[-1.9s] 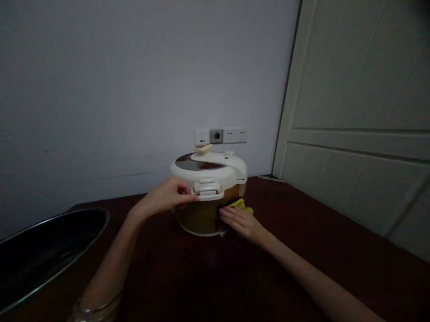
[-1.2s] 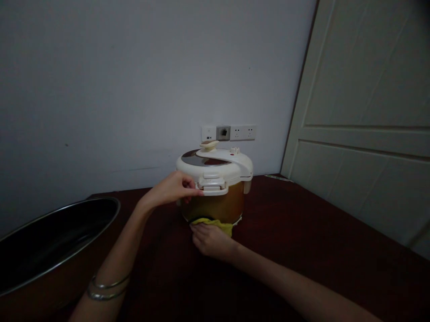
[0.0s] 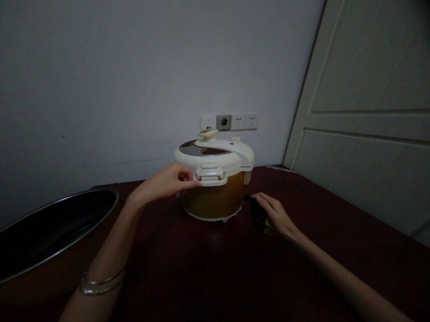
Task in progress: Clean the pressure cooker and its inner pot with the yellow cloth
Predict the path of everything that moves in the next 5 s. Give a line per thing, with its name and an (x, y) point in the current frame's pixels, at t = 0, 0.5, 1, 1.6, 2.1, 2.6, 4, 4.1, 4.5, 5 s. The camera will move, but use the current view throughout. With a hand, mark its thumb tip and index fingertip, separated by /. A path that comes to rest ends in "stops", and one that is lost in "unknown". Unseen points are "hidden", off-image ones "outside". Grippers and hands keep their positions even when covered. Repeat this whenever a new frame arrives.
yellow and black cloth: (260, 216) (243, 220) (246, 217) (241, 217) (238, 218) (250, 209) (258, 203) (246, 213) (253, 205) (249, 206)
right hand: (256, 198)/(250, 202) (237, 224)/(235, 218) (234, 217)/(237, 214) (228, 218)/(235, 213) (226, 220)/(232, 215) (239, 212)/(246, 208) (246, 205)/(254, 205) (236, 216)/(242, 210) (242, 209)/(249, 207) (237, 211)/(245, 208)

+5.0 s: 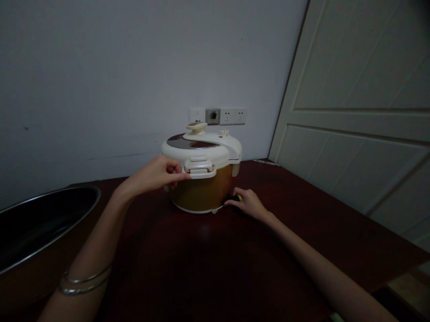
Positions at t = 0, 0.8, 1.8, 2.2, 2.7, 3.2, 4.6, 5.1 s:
yellow and black cloth: (236, 198) (227, 215) (239, 199) (226, 209) (226, 210) (239, 201) (240, 197) (252, 198)
right hand: (225, 202)/(233, 199) (218, 216)/(221, 212) (231, 201)/(237, 201) (215, 212)/(221, 209) (216, 213)/(223, 208) (226, 206)/(231, 203) (228, 202)/(235, 198) (248, 176)/(249, 181)

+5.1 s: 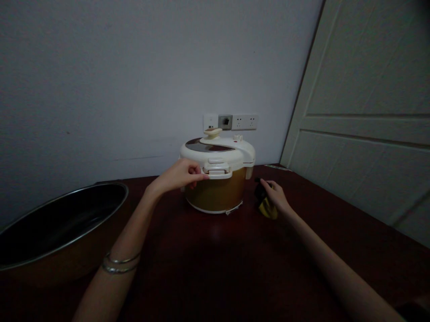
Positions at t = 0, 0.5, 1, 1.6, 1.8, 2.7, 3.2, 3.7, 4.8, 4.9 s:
yellow and black cloth: (265, 201) (248, 192) (239, 209) (188, 200) (199, 207) (229, 237) (241, 171) (242, 171) stops
right hand: (261, 180)/(261, 184) (250, 177)/(245, 180) (242, 209)/(237, 198) (179, 213)/(178, 216) (190, 223)/(188, 226) (230, 248)/(225, 240) (246, 175)/(241, 168) (242, 169)/(239, 165) (241, 167)/(242, 167) (242, 167)/(243, 166)

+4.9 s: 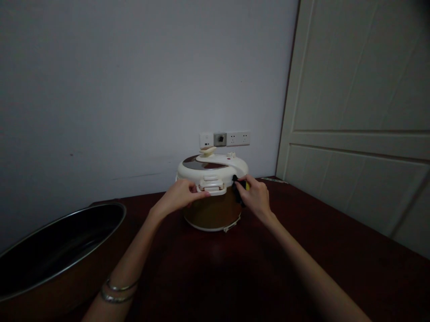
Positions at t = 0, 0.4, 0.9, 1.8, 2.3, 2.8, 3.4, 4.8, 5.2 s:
yellow and black cloth: (240, 187) (242, 188) (228, 179) (226, 180) (235, 186) (186, 174) (183, 173) (247, 239) (250, 237)
left hand: (208, 194)/(195, 202) (208, 194)/(194, 201) (208, 195)/(194, 201) (208, 195)/(194, 200) (208, 195)/(194, 201) (185, 194)/(177, 203) (162, 187)/(155, 195) (175, 169)/(175, 167) (189, 174)/(186, 164)
right hand: (236, 183)/(237, 182) (239, 183)/(240, 182) (232, 180)/(228, 176) (223, 178)/(217, 172) (233, 182)/(224, 181) (183, 177)/(178, 175) (172, 182)/(173, 183) (246, 237)/(238, 235) (246, 241)/(242, 235)

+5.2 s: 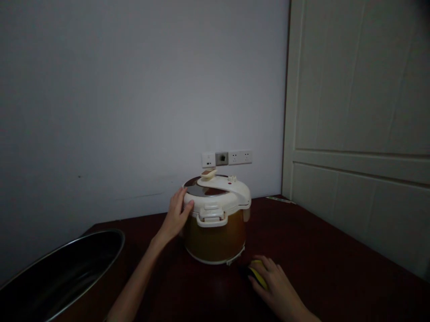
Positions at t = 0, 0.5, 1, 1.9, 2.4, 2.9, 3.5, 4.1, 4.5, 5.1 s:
yellow and black cloth: (257, 274) (257, 278) (232, 227) (179, 162) (191, 176) (208, 192) (218, 200) (188, 178) (196, 194) (233, 195)
left hand: (191, 201)/(188, 189) (191, 202)/(194, 192) (210, 220)/(212, 191) (178, 171)/(179, 167) (193, 181)/(195, 178) (209, 197)/(209, 188) (215, 203)/(220, 193) (184, 177)/(189, 178) (191, 199)/(192, 187) (246, 209)/(249, 200)
right hand: (253, 279)/(248, 269) (253, 282)/(244, 273) (238, 239)/(228, 223) (260, 169)/(260, 165) (260, 171)/(259, 167) unknown

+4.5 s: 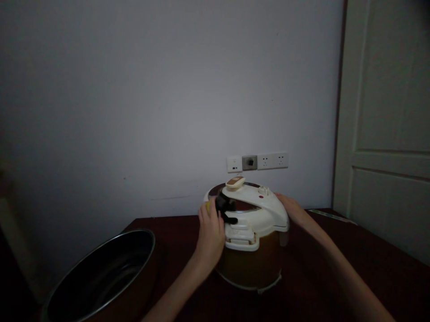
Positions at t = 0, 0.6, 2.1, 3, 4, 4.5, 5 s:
yellow and black cloth: (221, 207) (266, 213) (246, 188) (213, 198) (225, 198) (236, 173) (232, 185)
left hand: (216, 212)/(216, 197) (284, 234)/(288, 222) (216, 194)/(218, 188) (209, 192)/(214, 187) (207, 193)/(209, 189) (211, 194)/(214, 189) (211, 195)/(214, 189)
right hand: (275, 195)/(266, 199) (276, 197)/(267, 199) (249, 190)/(244, 186) (218, 197)/(214, 194) (233, 199)/(226, 196) (234, 172)/(235, 175) (228, 184)/(227, 185)

